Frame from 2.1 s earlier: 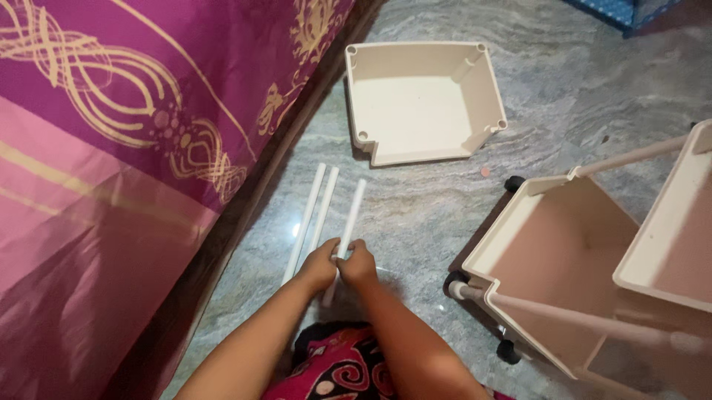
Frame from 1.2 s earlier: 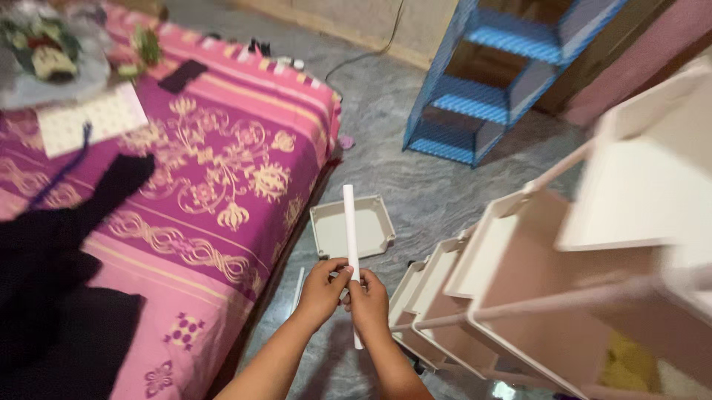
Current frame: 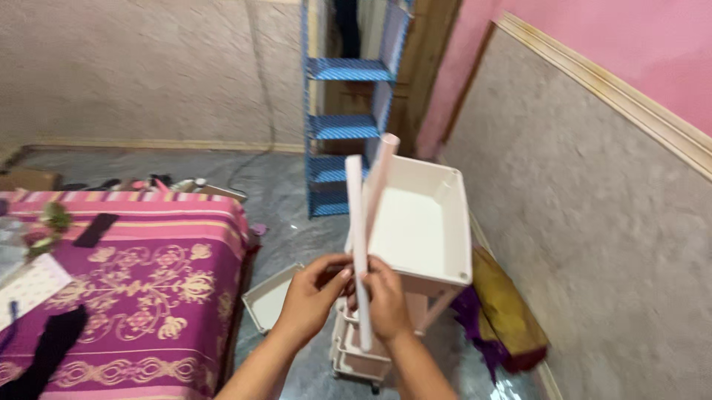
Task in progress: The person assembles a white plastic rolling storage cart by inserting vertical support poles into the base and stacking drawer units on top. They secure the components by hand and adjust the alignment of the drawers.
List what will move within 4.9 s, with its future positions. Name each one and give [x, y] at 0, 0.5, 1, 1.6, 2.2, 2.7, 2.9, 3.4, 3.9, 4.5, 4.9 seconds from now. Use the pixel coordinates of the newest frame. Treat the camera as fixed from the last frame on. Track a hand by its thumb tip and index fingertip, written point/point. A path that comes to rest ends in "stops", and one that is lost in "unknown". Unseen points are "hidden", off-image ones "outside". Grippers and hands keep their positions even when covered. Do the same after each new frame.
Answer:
white rolling storage cart: [406, 256] [406, 256] [396, 245] [403, 255] [405, 253] [406, 249] [406, 247] [405, 245] [404, 250] [404, 244] [399, 242]
pale plastic support pole: [360, 256] [467, 237] [513, 220] [449, 219] [437, 216] [418, 212] [415, 216] [436, 228] [440, 229] [441, 234] [432, 236]
left hand: [348, 276]/[353, 262] [423, 264]/[437, 239] [445, 293]/[430, 279] [410, 312]/[403, 292] [408, 317]/[399, 293] [409, 317]/[402, 291] [409, 315]/[404, 293] [406, 316]/[402, 291] [406, 318]/[403, 294] [411, 314]/[403, 289] [410, 309]/[405, 289]
right hand: [366, 274]/[351, 266] [455, 250]/[447, 253] [477, 228]/[484, 250] [423, 239]/[439, 256] [410, 242]/[429, 258] [396, 247]/[418, 260] [391, 254]/[412, 267] [403, 250]/[423, 271] [433, 257]/[427, 277] [414, 226]/[409, 243] [408, 251]/[419, 271]

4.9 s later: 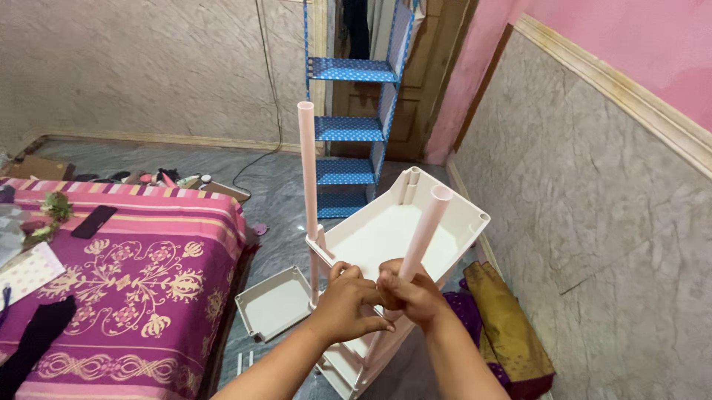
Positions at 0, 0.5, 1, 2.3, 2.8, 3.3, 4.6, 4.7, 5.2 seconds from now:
white rolling storage cart: [380, 261] [379, 268] [379, 259] [381, 264] [376, 267] [380, 266] [397, 287] [399, 294] [378, 296]
pale plastic support pole: [415, 257] [418, 265] [419, 255] [422, 260] [412, 260] [414, 260] [339, 215] [327, 208] [290, 157]
left hand: [391, 333]/[387, 310] [390, 344]/[388, 321] [386, 332]/[384, 309] [393, 338]/[388, 315] [385, 343]/[383, 319] [386, 344]/[380, 321] [334, 311]/[340, 289] [325, 304]/[331, 281] [294, 249]/[301, 232]
right hand: [387, 273]/[400, 294] [391, 297]/[397, 301] [382, 261]/[385, 292] [388, 285]/[405, 301] [375, 284]/[387, 300] [375, 279]/[392, 307] [359, 310]/[369, 303] [348, 306]/[359, 300] [351, 289]/[350, 272]

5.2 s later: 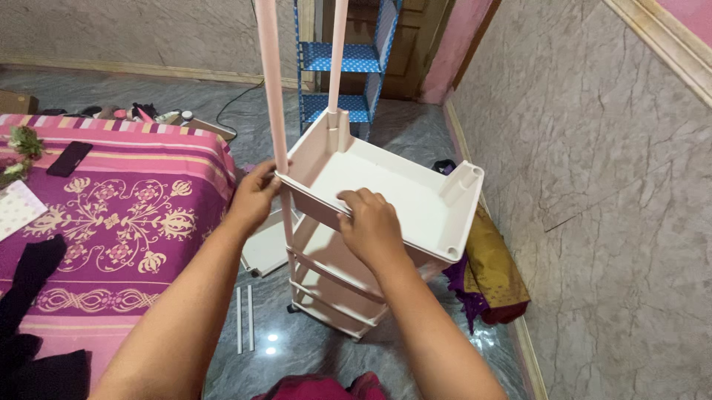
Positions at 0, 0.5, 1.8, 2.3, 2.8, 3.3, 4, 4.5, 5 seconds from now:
white rolling storage cart: [367, 228] [367, 219] [362, 215] [358, 212] [350, 217] [386, 237] stops
pale plastic support pole: [274, 78] [264, 68] [286, 48] [289, 44] [280, 54] [274, 42] stops
left hand: [281, 179]/[288, 162] [272, 166]/[276, 149] [320, 197]/[308, 162] [315, 173]/[299, 144] [296, 196]/[290, 178] [230, 242]/[242, 238] [238, 321]/[241, 312] [257, 325]/[255, 321] [260, 328]/[255, 324]
right hand: [340, 217]/[339, 200] [370, 237]/[381, 226] [368, 240]/[378, 251] [344, 248]/[354, 243] [312, 249]/[317, 246] [231, 272]/[234, 259] [249, 322]/[250, 313] [263, 317]/[265, 313] [269, 327]/[271, 322]

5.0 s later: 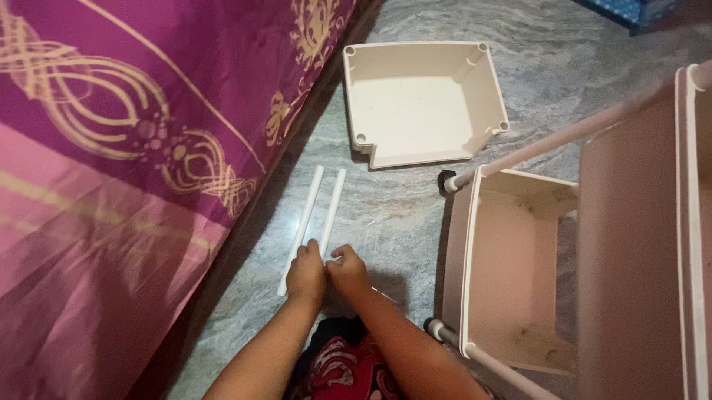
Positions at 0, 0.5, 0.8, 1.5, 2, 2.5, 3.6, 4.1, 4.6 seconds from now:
pale plastic support pole: [329, 228] [332, 218] [357, 274] hidden hidden hidden hidden hidden hidden
left hand: [319, 264]/[316, 252] [335, 274]/[324, 252] [367, 396]/[319, 333] unknown
right hand: [331, 263]/[336, 255] [329, 240]/[330, 242] [350, 313]/[337, 310] unknown

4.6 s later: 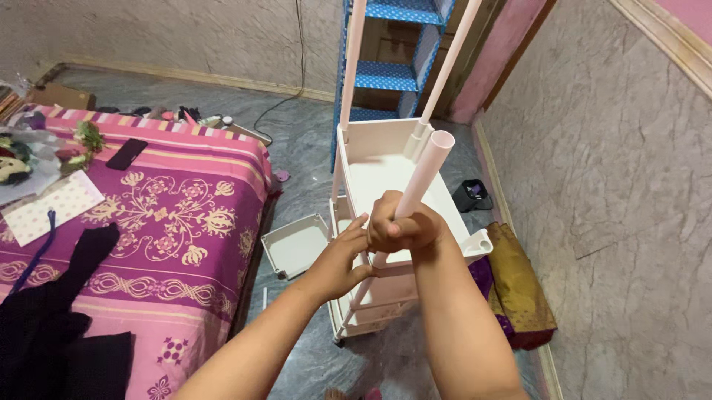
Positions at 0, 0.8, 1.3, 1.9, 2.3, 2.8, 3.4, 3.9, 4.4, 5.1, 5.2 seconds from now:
white rolling storage cart: [398, 228] [399, 228] [398, 220] [400, 227] [394, 231] [398, 227] [394, 233] [393, 218] [394, 220] [392, 214] [394, 212]
pale plastic support pole: [353, 50] [353, 50] [353, 50] [353, 50] [353, 50] [353, 50] [353, 50] [381, 41] [424, 49] [437, 49] [436, 47]
pale plastic support pole: [409, 202] [392, 197] [394, 198] [387, 209] [380, 204] [373, 202] [363, 197] [361, 170] [345, 139] [337, 114] [337, 114]
left hand: [375, 276]/[375, 255] [370, 270]/[373, 245] [365, 266]/[371, 235] [371, 272]/[371, 241] [365, 272]/[369, 246] [363, 272]/[365, 247] [357, 268]/[362, 238] [360, 251]/[359, 228] [345, 229]/[351, 207] [338, 213]/[316, 176] [356, 225]/[310, 193]
right hand: [393, 227]/[405, 236] [363, 219]/[373, 235] [368, 191]/[366, 219] [354, 211]/[358, 241] [354, 224]/[366, 240] [346, 219]/[356, 243] [341, 214]/[348, 224] [389, 254]/[384, 244] [385, 244]/[371, 226] [415, 264]/[432, 228] [417, 261]/[431, 231]

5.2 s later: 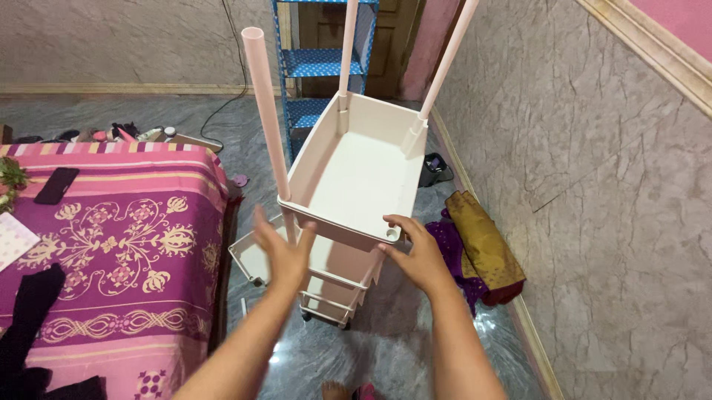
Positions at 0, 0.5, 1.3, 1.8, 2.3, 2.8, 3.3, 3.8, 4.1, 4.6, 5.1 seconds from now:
white rolling storage cart: [350, 206] [354, 206] [383, 218] [395, 223] [321, 259] stops
pale plastic support pole: [348, 36] [379, 48] [455, 61] [489, 71] [481, 63] hidden hidden hidden hidden hidden hidden
pale plastic support pole: [269, 118] [263, 92] [296, 75] [317, 63] [324, 76] [324, 76] hidden hidden hidden hidden hidden
pale plastic support pole: [244, 311] [244, 311] [244, 311] [244, 311] [244, 311] [244, 311] [244, 311] [244, 311] [243, 328] [255, 327] [250, 298]
left hand: [312, 225]/[259, 202] [332, 213]/[299, 180] [320, 195]/[316, 164] [325, 188]/[326, 162] [304, 210]/[300, 193] [239, 284]/[239, 272] [248, 326]/[241, 316] [244, 328]/[236, 322] [255, 342]/[239, 342] [264, 341]/[256, 342] [264, 324]/[257, 326]
right hand: [378, 248]/[385, 216] [356, 250]/[365, 224] [335, 243]/[342, 224] [330, 239]/[336, 219] [303, 240]/[305, 214] [244, 287]/[243, 265] [244, 309]/[243, 297] [246, 322]/[245, 316] [255, 332]/[256, 327] [250, 337]/[256, 336] [247, 305]/[248, 310]

